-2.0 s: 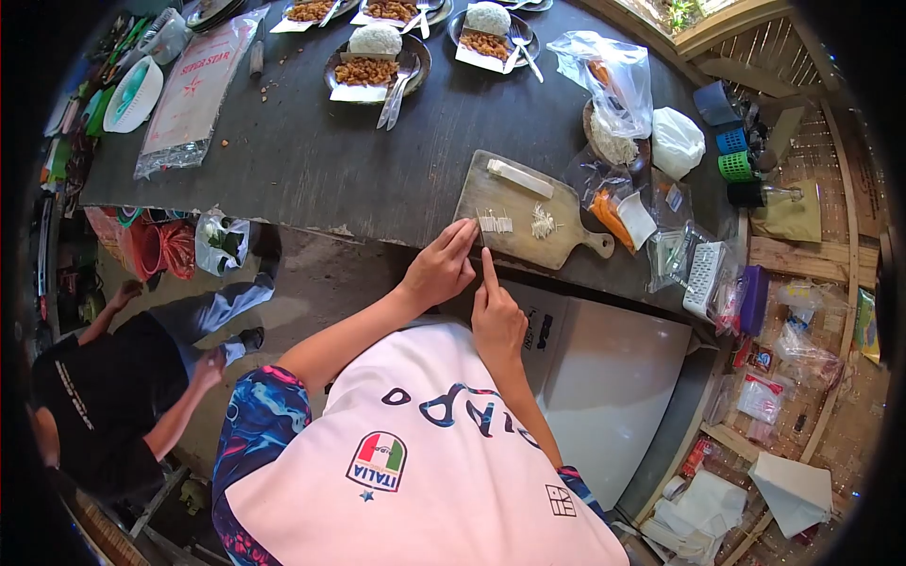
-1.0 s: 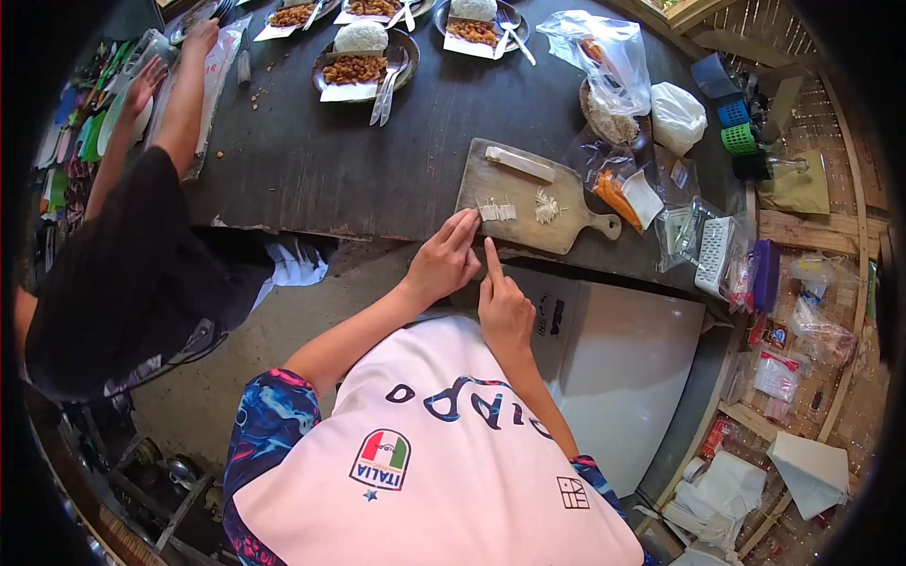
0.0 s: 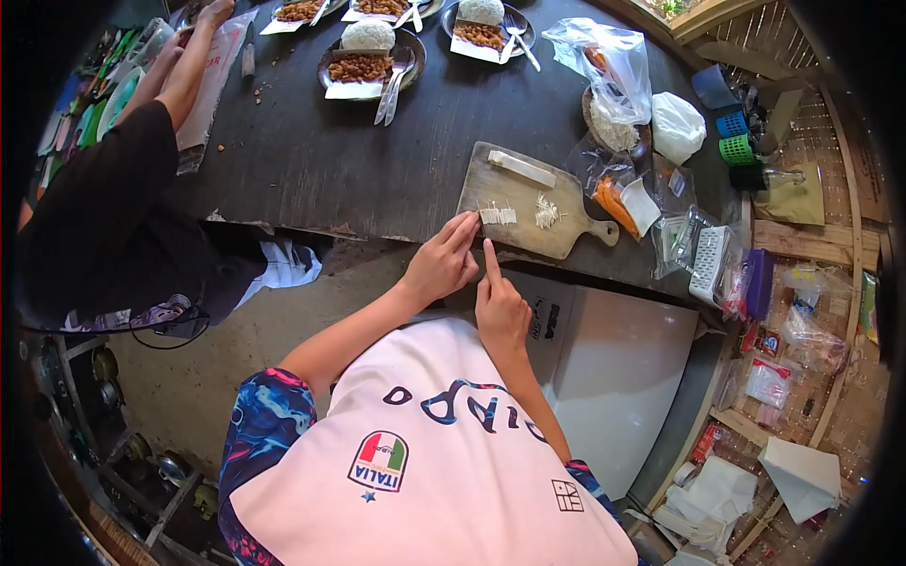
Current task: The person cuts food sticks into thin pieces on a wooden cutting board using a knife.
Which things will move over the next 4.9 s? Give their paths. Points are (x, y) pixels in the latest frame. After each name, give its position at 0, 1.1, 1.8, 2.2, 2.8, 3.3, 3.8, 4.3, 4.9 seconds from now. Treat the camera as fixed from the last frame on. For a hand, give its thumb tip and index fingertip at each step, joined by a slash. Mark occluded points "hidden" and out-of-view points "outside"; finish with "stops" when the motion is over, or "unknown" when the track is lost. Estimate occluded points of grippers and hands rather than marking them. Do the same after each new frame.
kitchen knife with black handle: (486, 236) (484, 231) (483, 233) (484, 238) (483, 242) (500, 234) (512, 233) (517, 245) (627, 224)
row of thin white food slices: (498, 215) (498, 215) (498, 215) (498, 215) (498, 215) (498, 215) (512, 215) (544, 215) (544, 215)
left hand: (469, 256)/(473, 221) (466, 255)/(472, 223) (465, 255)/(471, 221) (464, 254)/(471, 221) (467, 257)/(471, 222) (471, 240)/(477, 212) (438, 238)/(442, 222) (439, 240)/(445, 223) (598, 142)/(585, 116)
right hand: (483, 279)/(488, 241) (484, 275)/(490, 237) (483, 275)/(485, 237) (485, 281)/(488, 242) (483, 282)/(488, 242) (498, 272)/(503, 239) (513, 264)/(514, 237) (518, 259)/(525, 234) (617, 234)/(619, 250)

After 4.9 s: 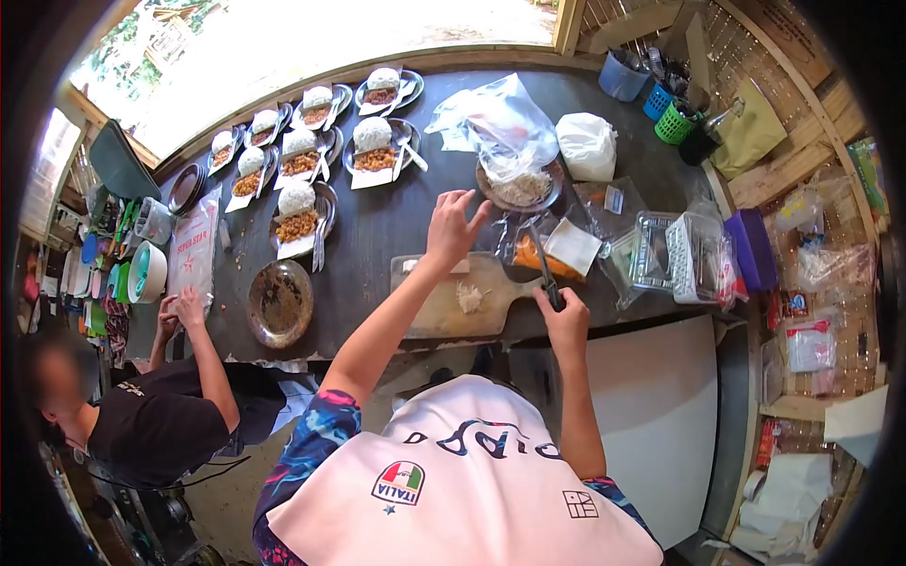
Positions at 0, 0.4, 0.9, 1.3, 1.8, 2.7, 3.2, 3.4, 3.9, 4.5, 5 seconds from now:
kitchen knife with black handle: (546, 275) (582, 188) (554, 178) (549, 182) (561, 186) (604, 246) (603, 253) (597, 249) (604, 257) (578, 262) (521, 283)
brown bowl of white shreds: (520, 183) (520, 183) (485, 192) (471, 204) (467, 206) stops
left hand: (488, 212)/(471, 193) (511, 176)/(495, 148) (476, 132)/(477, 131) (478, 167)/(462, 136) (453, 175)/(449, 160) (497, 166)/(498, 160) (490, 203)/(487, 183) (495, 218)/(493, 177) (490, 223)/(492, 191) (461, 214)/(459, 184) (455, 201)/(449, 200)
right hand: (536, 289)/(552, 302) (565, 202)/(580, 210) (534, 201)/(549, 195) (534, 202)/(549, 206) (554, 209)/(566, 205) (580, 255)/(587, 264) (580, 264)/(587, 274) (575, 259)/(583, 269) (579, 270)/(589, 285) (557, 275)/(569, 287) (522, 298)/(532, 298)

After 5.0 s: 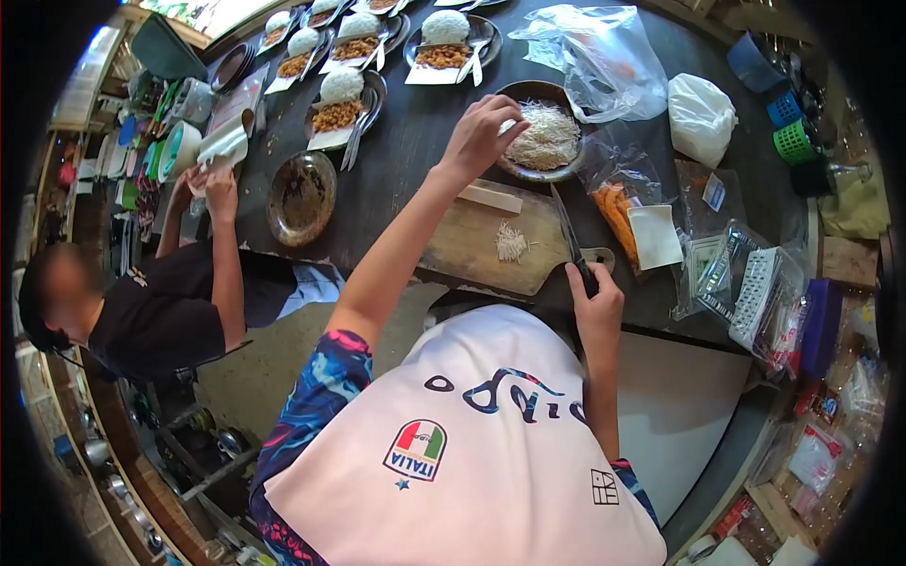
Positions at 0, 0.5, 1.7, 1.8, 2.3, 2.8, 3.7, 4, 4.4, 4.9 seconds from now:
kitchen knife with black handle: (575, 249) (533, 288) (531, 276) (530, 276) (517, 281) (504, 292) (485, 280) (485, 277) (486, 272) (492, 283)
flat white food stick: (490, 197) (490, 197) (496, 198) (497, 198) (479, 201) (458, 251) stops
left hand: (524, 126)/(519, 122) (539, 116)/(538, 105) (488, 201)/(490, 192) (487, 201)/(490, 193) (472, 190)/(475, 183) (455, 267)/(462, 251) (464, 281)/(468, 249) stops
right hand: (569, 268)/(581, 269) (544, 305)/(560, 294) (536, 298)/(553, 292) (530, 300)/(548, 293) (516, 303)/(528, 294) (498, 314)/(510, 295) (494, 324)/(490, 289) (498, 320)/(490, 284) (506, 313)/(494, 277) (512, 329)/(497, 291)

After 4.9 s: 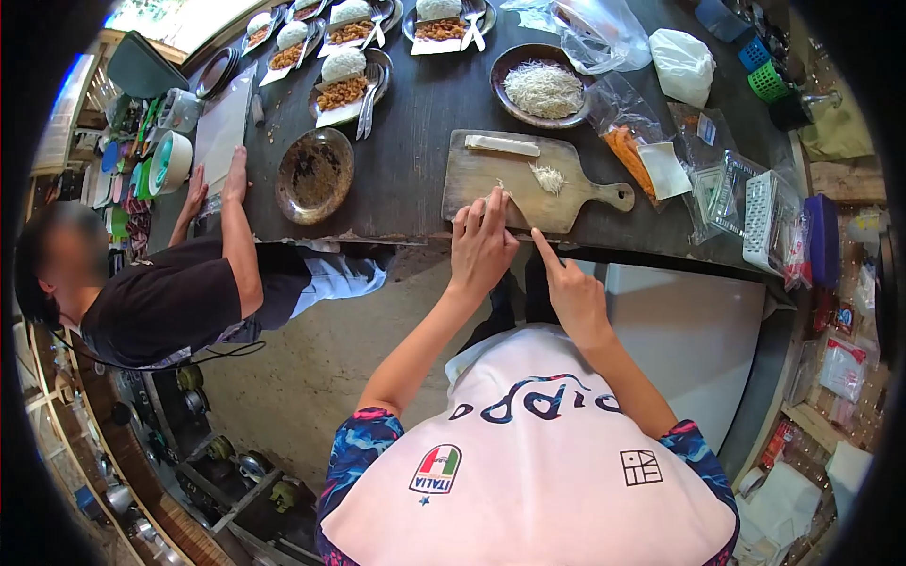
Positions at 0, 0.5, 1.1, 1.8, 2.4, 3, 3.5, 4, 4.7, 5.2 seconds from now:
kitchen knife with black handle: (528, 225) (515, 204) (520, 203) (520, 216) (524, 222) (521, 215) (526, 221) (510, 202) (508, 200) (521, 219)
right hand: (553, 269)/(535, 230) (539, 244)/(524, 207) (536, 245)/(526, 207) (543, 255)/(528, 219) (550, 264)/(534, 227) (556, 260)/(530, 218) (559, 265)/(537, 222) (544, 246)/(520, 206) (539, 243)/(515, 203) (553, 262)/(529, 221)

